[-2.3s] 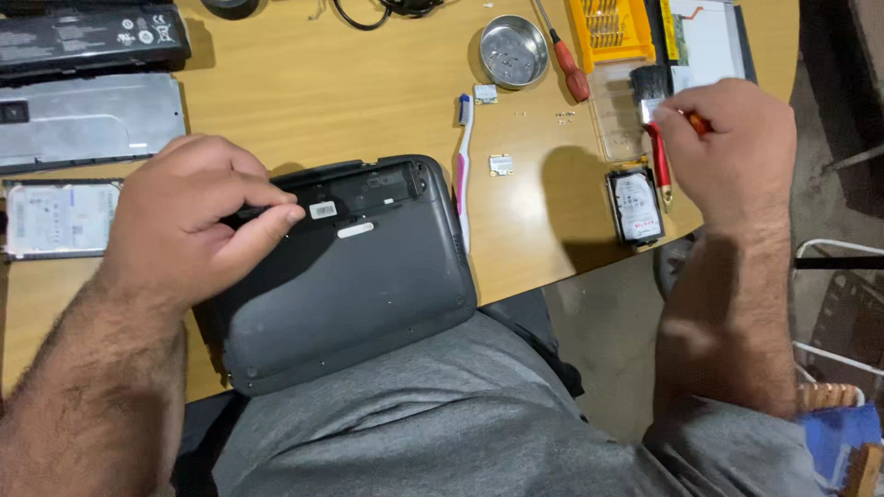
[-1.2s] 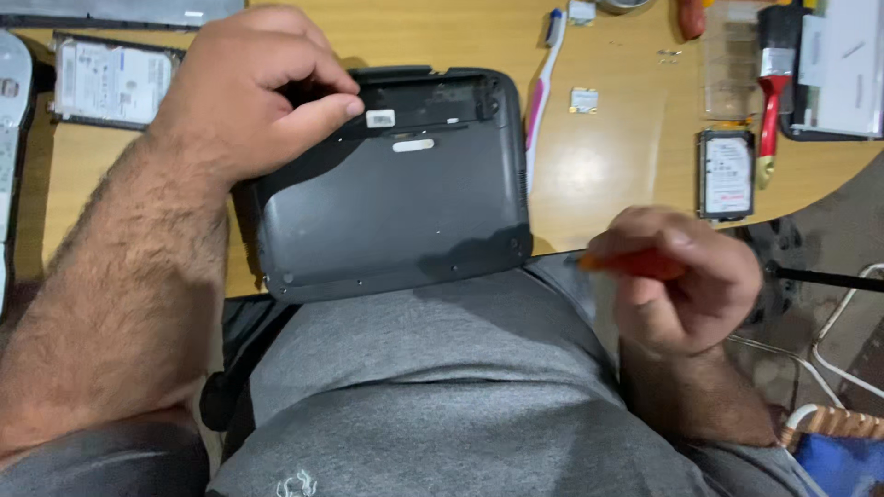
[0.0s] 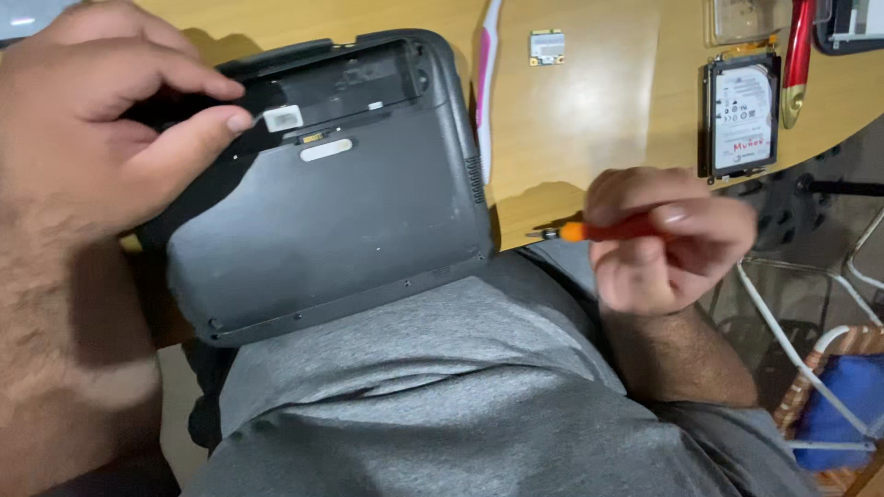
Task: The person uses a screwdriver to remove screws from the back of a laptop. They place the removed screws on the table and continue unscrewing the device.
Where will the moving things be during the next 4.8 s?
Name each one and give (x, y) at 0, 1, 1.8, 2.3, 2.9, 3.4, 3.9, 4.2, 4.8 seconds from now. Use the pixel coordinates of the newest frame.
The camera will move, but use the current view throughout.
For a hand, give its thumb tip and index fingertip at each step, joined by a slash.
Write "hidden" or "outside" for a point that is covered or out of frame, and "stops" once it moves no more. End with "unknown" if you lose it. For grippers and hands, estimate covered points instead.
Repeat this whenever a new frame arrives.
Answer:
orange-handled precision screwdriver: (605, 231) (498, 274) (508, 300) (526, 323) (508, 310) (494, 308) (497, 301) (516, 293) (509, 295)
small black laptop: (320, 193) (311, 196) (305, 225) (289, 220) (312, 199) (307, 204) stops
left hand: (252, 100)/(229, 82) (252, 120)/(237, 98) (377, 225)/(394, 170) (525, 331)/(502, 291) (511, 302)/(516, 264) (503, 280)/(496, 282) (513, 311)/(505, 277) (509, 285)/(502, 260) (504, 294)/(499, 263)
right hand: (642, 233)/(665, 226) (531, 319)/(503, 281) (546, 339)/(518, 315) (539, 350)/(486, 313) (531, 336)/(518, 311) (565, 335)/(504, 329) (526, 331)/(508, 312) (518, 345)/(519, 325) (521, 340)/(514, 318)

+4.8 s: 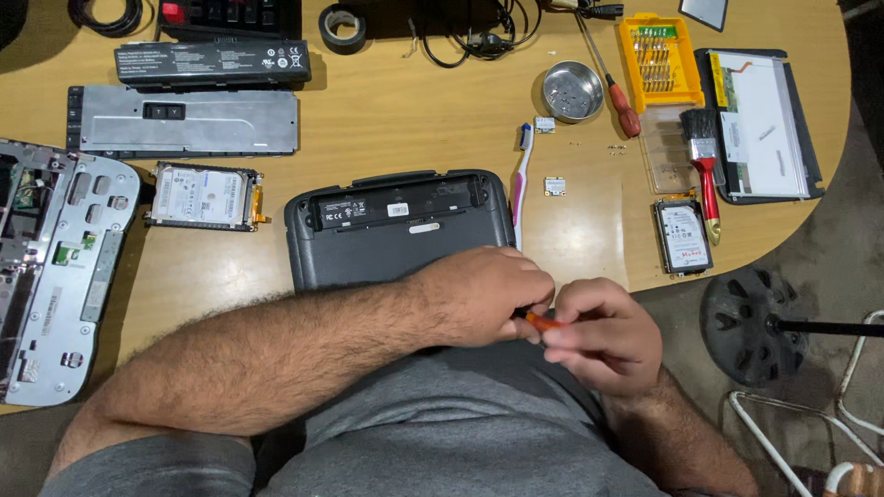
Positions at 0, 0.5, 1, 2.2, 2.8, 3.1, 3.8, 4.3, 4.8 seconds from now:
orange-handled precision screwdriver: (543, 323) (544, 317) (540, 309) (563, 307) hidden hidden hidden (757, 184) (605, 225)
left hand: (536, 334)/(531, 311) (526, 334)/(534, 303) (484, 252)/(505, 245) (502, 309)/(520, 290) (523, 303)/(517, 302) (538, 303)/(533, 310) (534, 305)/(520, 296) (511, 325)/(519, 307) (498, 346)/(501, 331)
right hand: (552, 357)/(547, 338) (547, 338)/(552, 317) (564, 320)/(551, 310) (574, 312)/(576, 309) (599, 320)/(614, 315) (533, 302)/(535, 291) (689, 173)/(685, 168) (736, 177)/(731, 168) (596, 255)/(594, 269)

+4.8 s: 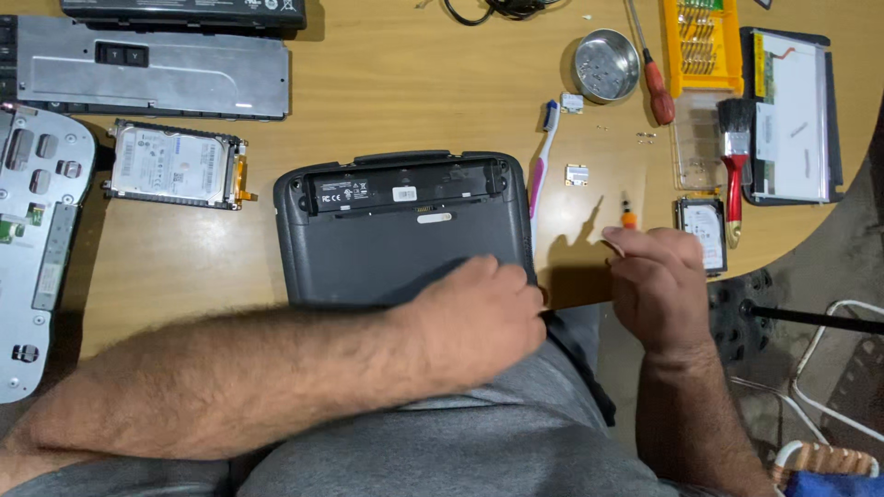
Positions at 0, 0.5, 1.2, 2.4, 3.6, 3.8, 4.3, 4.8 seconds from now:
orange-handled precision screwdriver: (628, 225) (605, 232) (612, 230) (524, 128) (434, 167) (436, 167) (437, 167) (426, 160)
left hand: (504, 347)/(508, 332) (469, 351)/(522, 237) (356, 165)/(363, 142) (347, 164)/(364, 142) (352, 163)/(365, 154) stops
right hand: (615, 256)/(611, 271) (600, 261)/(602, 246) (599, 253)/(623, 213) (529, 121)/(543, 97) (425, 176)/(430, 156) (424, 173)/(430, 155) (421, 176)/(436, 156) (404, 180)/(428, 144)

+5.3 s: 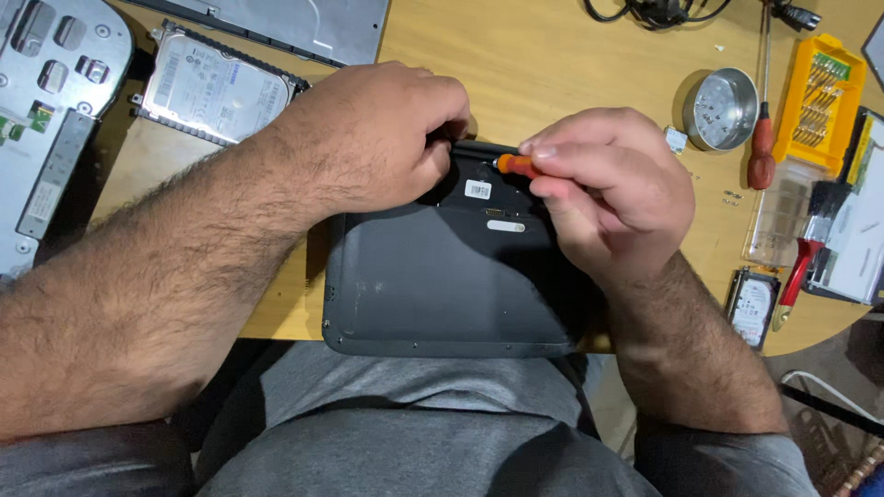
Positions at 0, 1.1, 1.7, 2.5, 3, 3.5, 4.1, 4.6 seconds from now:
orange-handled precision screwdriver: (522, 166) (551, 165) (550, 168) (547, 174) (550, 178) (528, 176) (546, 181) (559, 185)
small black laptop: (461, 250) (476, 250) (481, 257) (477, 251) (477, 253) (470, 257) stops
left hand: (438, 145)/(452, 137) (514, 173)/(491, 137) (494, 178)/(476, 164) (507, 176)/(500, 146) (511, 174)/(502, 159) (453, 122)/(456, 113) (445, 139)/(448, 129) (453, 146)/(454, 137)
right hand: (537, 169)/(537, 156) (511, 169)/(521, 132) (544, 179)/(513, 166) (525, 186)/(536, 145) (550, 185)/(530, 157) (548, 172)/(522, 166) (520, 161)/(512, 168) (529, 173)/(530, 173)

